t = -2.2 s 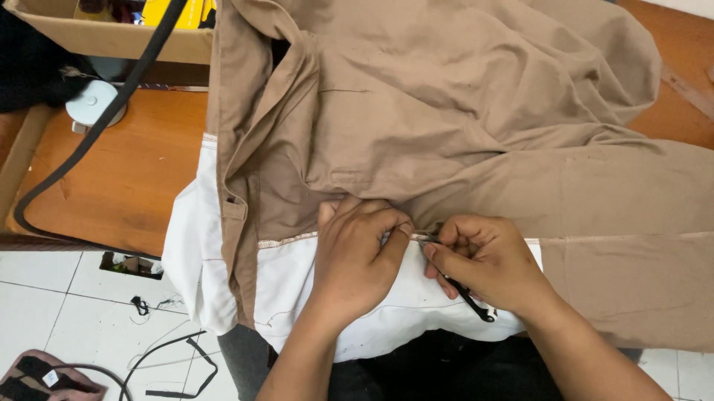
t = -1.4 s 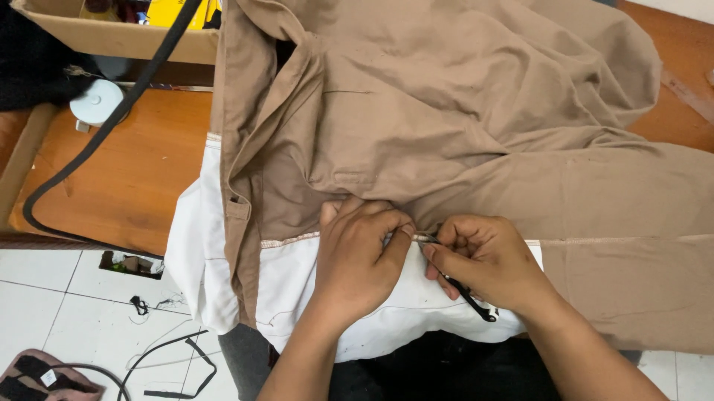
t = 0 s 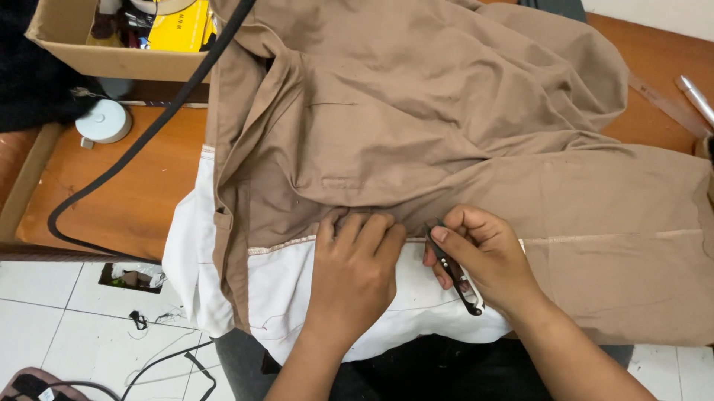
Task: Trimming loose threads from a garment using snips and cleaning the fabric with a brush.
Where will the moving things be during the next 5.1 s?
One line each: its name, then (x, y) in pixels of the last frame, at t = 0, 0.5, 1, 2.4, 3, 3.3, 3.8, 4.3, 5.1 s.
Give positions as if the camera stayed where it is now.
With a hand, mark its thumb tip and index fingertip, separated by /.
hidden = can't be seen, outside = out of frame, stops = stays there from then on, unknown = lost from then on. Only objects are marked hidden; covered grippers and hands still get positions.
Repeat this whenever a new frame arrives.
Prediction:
black thread snips: (453, 270) (468, 243) (412, 242) outside outside (676, 282) (533, 291) (527, 290) (527, 290)
tan trousers with white pocket lining: (424, 163) (424, 163) (424, 163) (458, 173) (455, 164) (457, 170) (447, 168) stops
left hand: (379, 240)/(395, 239) (372, 253)/(386, 248) (373, 251)/(388, 246) (356, 261)/(371, 208) (502, 262)/(498, 242) (506, 255)/(514, 253) (489, 252)/(492, 258) (496, 246)/(496, 259) (496, 245)/(494, 257)
right hand: (433, 229)/(451, 248) (472, 252)/(444, 233) (415, 247)/(413, 242) outside outside outside (523, 279)/(517, 285) (518, 278)/(517, 292) (515, 273)/(513, 290)

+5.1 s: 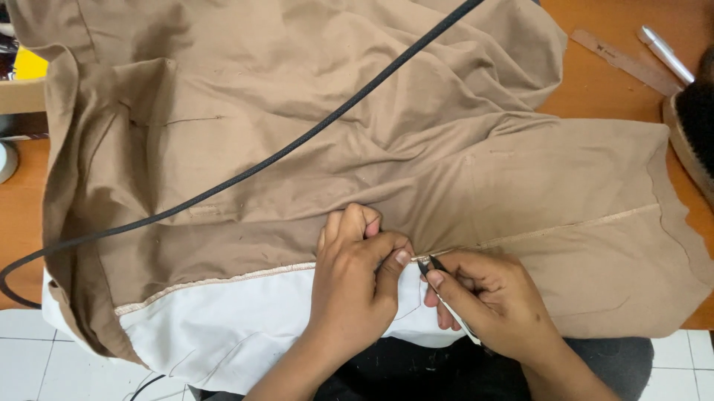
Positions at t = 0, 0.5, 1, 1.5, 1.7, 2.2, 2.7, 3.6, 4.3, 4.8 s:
black thread snips: (445, 296) (446, 296) (445, 296) (484, 277) (455, 298) (451, 297) (459, 292) (450, 296) (446, 296) (444, 294)
right hand: (431, 278)/(431, 296) (432, 275)/(434, 300) (431, 276)/(431, 301) (480, 240)/(471, 257) (445, 277)/(445, 294) (439, 275)/(442, 303) (446, 269)/(440, 287) (437, 275)/(437, 300) (434, 275)/(438, 305) (434, 275)/(431, 293)

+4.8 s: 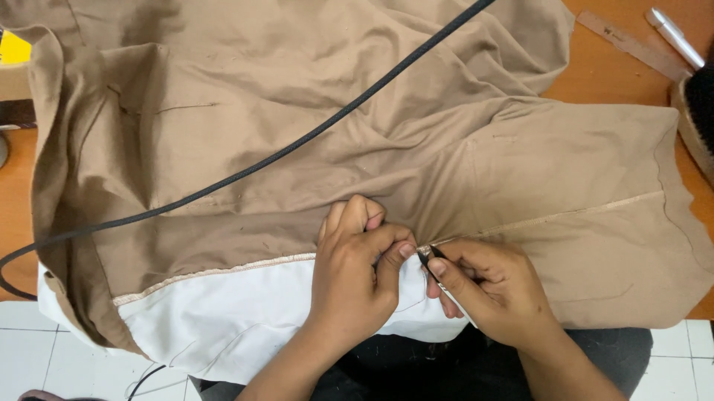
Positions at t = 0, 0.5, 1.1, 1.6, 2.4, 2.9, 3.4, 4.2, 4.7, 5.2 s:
left hand: (405, 239)/(408, 253) (405, 241)/(410, 252) (406, 238)/(409, 251) (402, 252)/(405, 247) (397, 254)/(399, 252) (397, 254)/(400, 255) (383, 255)/(403, 258) (386, 255)/(403, 262) (392, 255)/(406, 262) (402, 256)/(404, 262)
right hand: (433, 265)/(430, 283) (438, 269)/(432, 284) (442, 259)/(437, 280) (447, 255)/(441, 271) (431, 263)/(434, 293) (428, 262)/(434, 294) (427, 261)/(432, 290) (430, 265)/(429, 287) (433, 265)/(434, 292) (431, 265)/(428, 286)

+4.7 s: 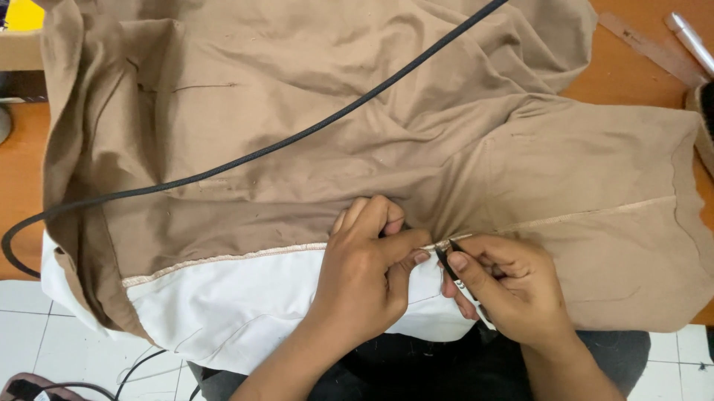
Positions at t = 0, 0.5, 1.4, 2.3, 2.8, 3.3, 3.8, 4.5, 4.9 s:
black thread snips: (462, 284) (458, 284) (466, 280) (470, 266) (472, 257) (456, 250) (450, 249) (451, 253) (456, 248)
left hand: (408, 246)/(422, 255) (419, 248)/(421, 254) (441, 253)/(444, 246) (433, 254)/(433, 265) (427, 251)/(427, 255) (432, 245)/(433, 255) (435, 248)/(436, 256) stops
right hand: (451, 258)/(449, 285) (447, 259)/(443, 280) (465, 259)/(458, 275) (499, 269)/(492, 263) (474, 264)/(461, 237) (464, 251)/(454, 240) (458, 252)/(452, 247) (461, 255)/(453, 248) (465, 248)/(459, 244)

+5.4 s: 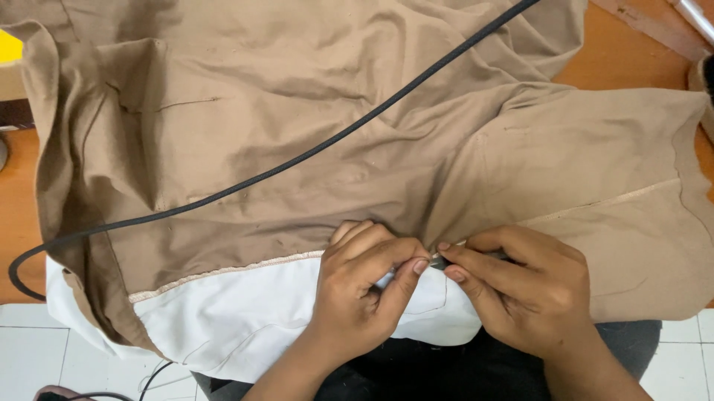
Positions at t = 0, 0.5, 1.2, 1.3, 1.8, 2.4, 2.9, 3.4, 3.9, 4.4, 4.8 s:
black thread snips: (442, 261) (441, 262) (438, 261) (466, 253) (558, 211) (551, 215) (554, 221) stops
tan trousers with white pocket lining: (361, 145) (362, 146) (361, 146) (361, 146) (382, 153) stops
left hand: (421, 257)/(426, 262) (422, 254)/(426, 262) (417, 255)/(420, 264) (408, 253)/(411, 263) (380, 278)/(384, 281) (400, 322)/(401, 322) (473, 381)/(472, 385) (405, 314)/(381, 257) (312, 286)/(307, 268) (123, 328)/(123, 325) (76, 368)/(71, 357)
right hand: (450, 266)/(443, 249) (449, 263)/(444, 253) (449, 259)/(448, 259) (476, 252)/(469, 243) (497, 237)/(555, 206) (496, 238)/(548, 211) (499, 240)/(550, 219) (508, 238)/(548, 221) stops

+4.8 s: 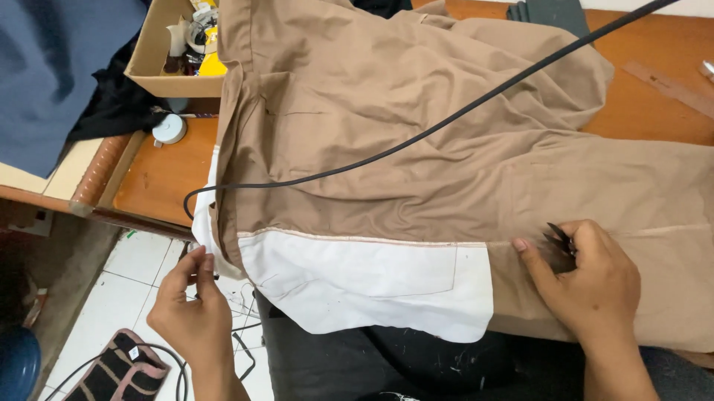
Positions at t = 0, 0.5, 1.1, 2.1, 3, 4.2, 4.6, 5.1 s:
black thread snips: (562, 241) (561, 241) (559, 241) (573, 234) (235, 239) (246, 233) (249, 237) (249, 280)
left hand: (202, 259)/(202, 251) (279, 275)/(255, 267) (191, 259)/(200, 254) (213, 235)/(221, 234) (193, 247)/(207, 250) (192, 277)/(205, 284) (243, 280)/(244, 272) (234, 302)/(245, 297)
right hand: (524, 245)/(558, 245) (522, 245)/(559, 243) (523, 245)/(558, 246) (553, 241)/(567, 232) (231, 245)/(229, 234) (233, 241)/(235, 231) (235, 246)/(238, 232) (246, 286)/(248, 274)

